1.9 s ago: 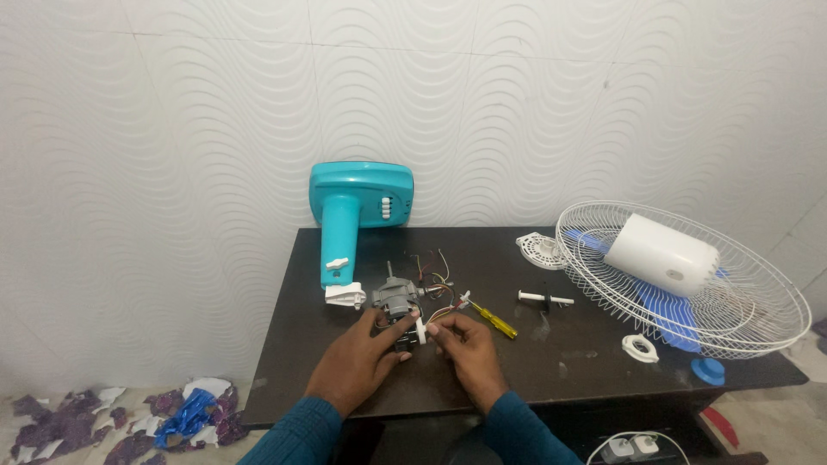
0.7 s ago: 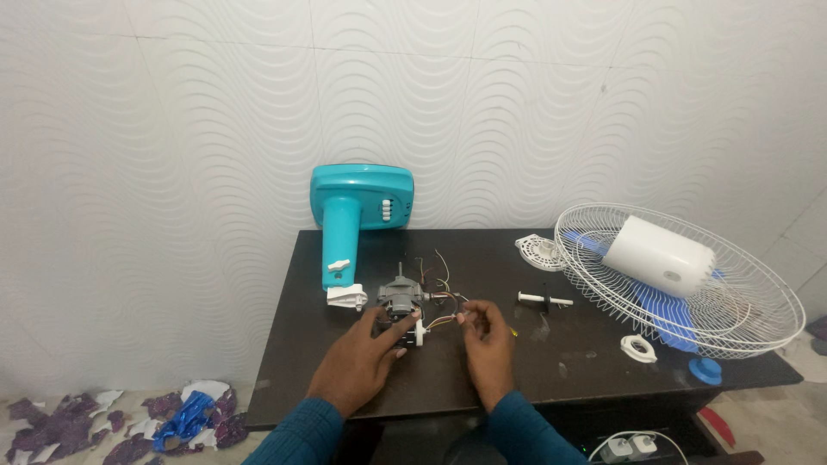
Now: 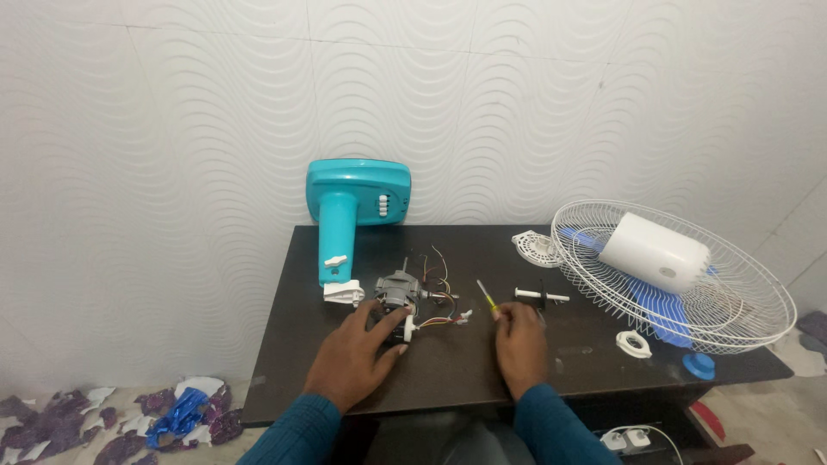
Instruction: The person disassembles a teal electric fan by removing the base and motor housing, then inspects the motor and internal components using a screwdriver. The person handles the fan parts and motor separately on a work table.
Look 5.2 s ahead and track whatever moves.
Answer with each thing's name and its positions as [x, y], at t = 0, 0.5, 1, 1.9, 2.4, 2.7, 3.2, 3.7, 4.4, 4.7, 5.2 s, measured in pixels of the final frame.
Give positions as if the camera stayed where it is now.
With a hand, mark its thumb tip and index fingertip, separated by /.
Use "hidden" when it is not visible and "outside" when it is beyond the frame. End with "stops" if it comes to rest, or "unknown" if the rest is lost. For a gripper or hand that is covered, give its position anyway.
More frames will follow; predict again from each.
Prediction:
yellow screwdriver: [495, 309] [466, 325] [457, 333] [449, 337] [448, 338] [448, 335] [448, 333] [448, 335] stops
right hand: [499, 312]/[501, 311] [471, 333]/[466, 322] [458, 341]/[460, 328] [452, 349]/[453, 333] [459, 349]/[464, 336] [457, 341]/[456, 336] [456, 342]/[458, 332] [453, 344]/[459, 335] [454, 341]/[457, 336] [447, 353]/[456, 331] [447, 352]/[448, 335]

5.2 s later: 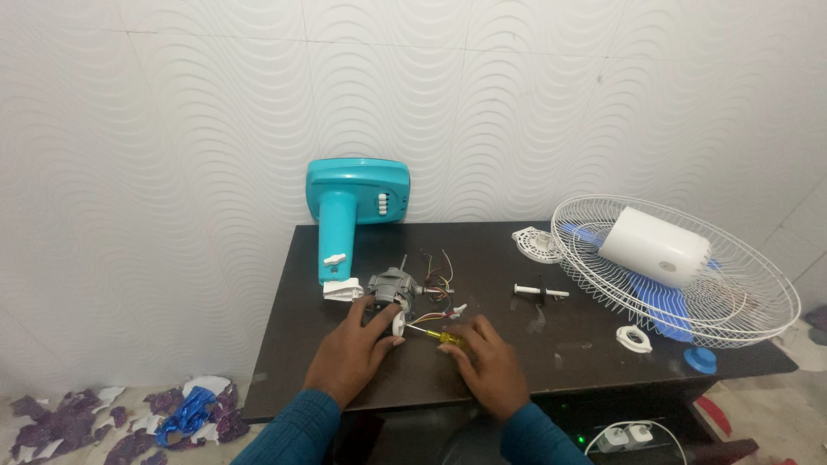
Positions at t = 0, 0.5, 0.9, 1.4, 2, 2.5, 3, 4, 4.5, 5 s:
grey fan motor with wires: [390, 296] [391, 295] [390, 294] [389, 295] [390, 294] [388, 294] [383, 286] stops
yellow screwdriver: [442, 337] [442, 332] [443, 333] [443, 335] [439, 335] [440, 334] [434, 316] [435, 312] [435, 313] [433, 321]
right hand: [446, 349]/[448, 332] [456, 340]/[452, 328] [454, 341]/[453, 331] [455, 345]/[454, 330] [445, 350]/[449, 336] [454, 344]/[453, 329] [444, 323]/[444, 310] [443, 317]/[449, 312] [446, 318]/[446, 307] [439, 325]/[443, 322]

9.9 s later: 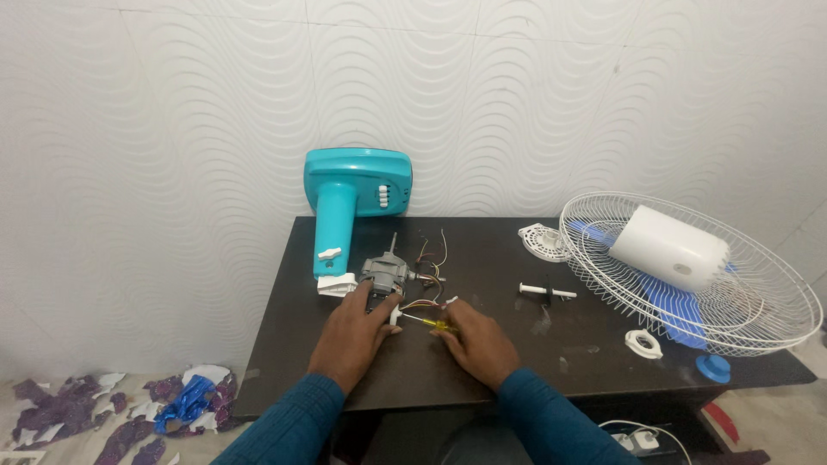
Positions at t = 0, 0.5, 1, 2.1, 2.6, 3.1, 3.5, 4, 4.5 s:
grey fan motor with wires: [384, 280] [384, 283] [385, 283] [388, 284] [393, 291] [403, 293] [409, 299] [433, 301] [445, 304]
yellow screwdriver: [433, 323] [434, 324] [433, 325] [438, 327] [459, 310] [477, 300] [482, 301] [486, 300] hidden
left hand: [397, 329]/[395, 295] [398, 331]/[396, 296] [400, 331]/[397, 295] [398, 336]/[400, 300] [403, 342]/[400, 294] [406, 336]/[407, 297] [405, 322]/[393, 268] [437, 328]/[425, 281] [439, 327]/[429, 284]
right hand: [438, 329]/[449, 319] [436, 331]/[444, 316] [433, 332]/[447, 331] [431, 336]/[448, 326] [458, 315]/[466, 306] [464, 297]/[478, 294] [484, 306]/[488, 292] [489, 319]/[486, 299] [489, 290]/[489, 285]

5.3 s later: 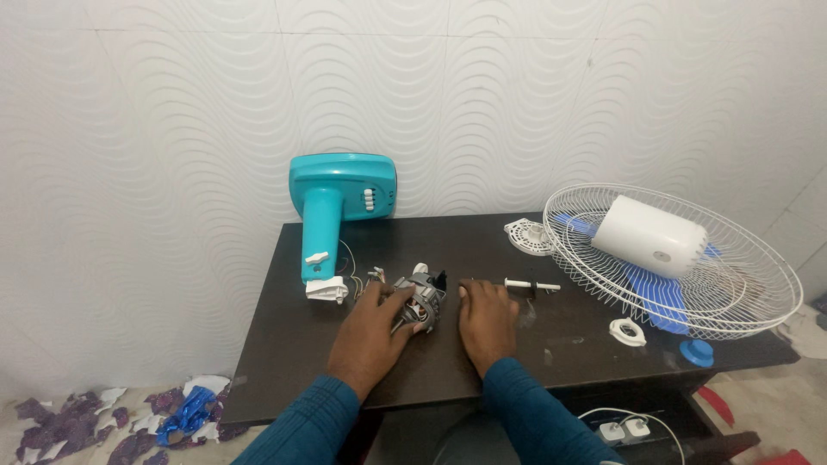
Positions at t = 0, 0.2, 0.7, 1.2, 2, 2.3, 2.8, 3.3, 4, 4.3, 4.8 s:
grey fan motor with wires: [419, 301] [420, 300] [416, 304] [418, 311] [417, 312] [416, 310] [412, 307] [412, 306] [414, 305] [416, 306] [404, 279]
left hand: [420, 324]/[410, 289] [418, 330]/[410, 293] [417, 339]/[397, 297] [404, 341]/[399, 290] [397, 332]/[397, 289] [395, 331]/[396, 287] [400, 337]/[393, 297] [401, 338]/[387, 298] [400, 335]/[381, 284] [404, 342]/[384, 290] [398, 326]/[370, 272]
right hand: [463, 290]/[463, 282] [455, 289]/[457, 286] [452, 305]/[454, 282] [465, 301]/[456, 288] [484, 293]/[482, 281] [483, 293]/[484, 280] [475, 285]/[481, 279] [455, 291]/[459, 294] [448, 302]/[453, 284] [457, 296]/[457, 279] [441, 253]/[436, 238]

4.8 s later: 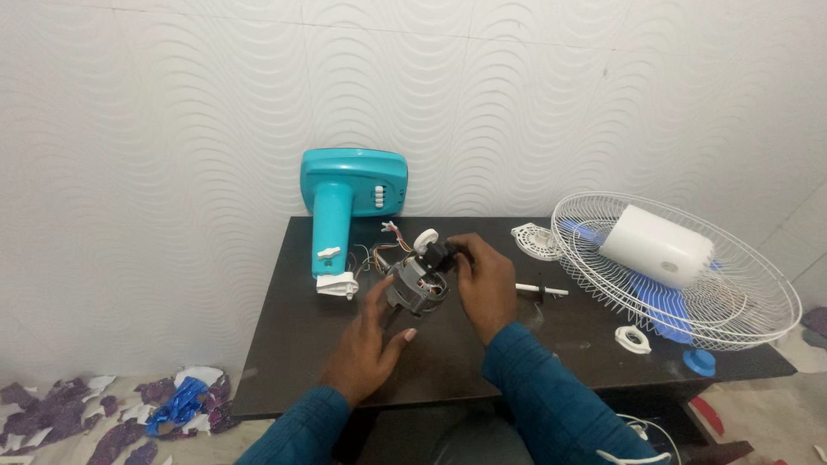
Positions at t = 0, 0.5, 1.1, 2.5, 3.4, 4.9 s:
grey fan motor with wires: [420, 279] [395, 296] [406, 326] [429, 303] [425, 307] [426, 309]
white oscillation pin with black cover: [540, 289] [540, 289] [540, 289] [540, 289] [540, 289] [476, 293]
left hand: [413, 326]/[386, 271] [410, 332]/[388, 306] [409, 345]/[397, 318] [425, 356]/[395, 310] [428, 358]/[425, 295] [432, 356]/[425, 295]
right hand: [459, 255]/[454, 240] [410, 276]/[396, 250] [411, 319]/[395, 305] [435, 327]/[443, 280] [505, 288]/[544, 265] [462, 327]/[480, 286]

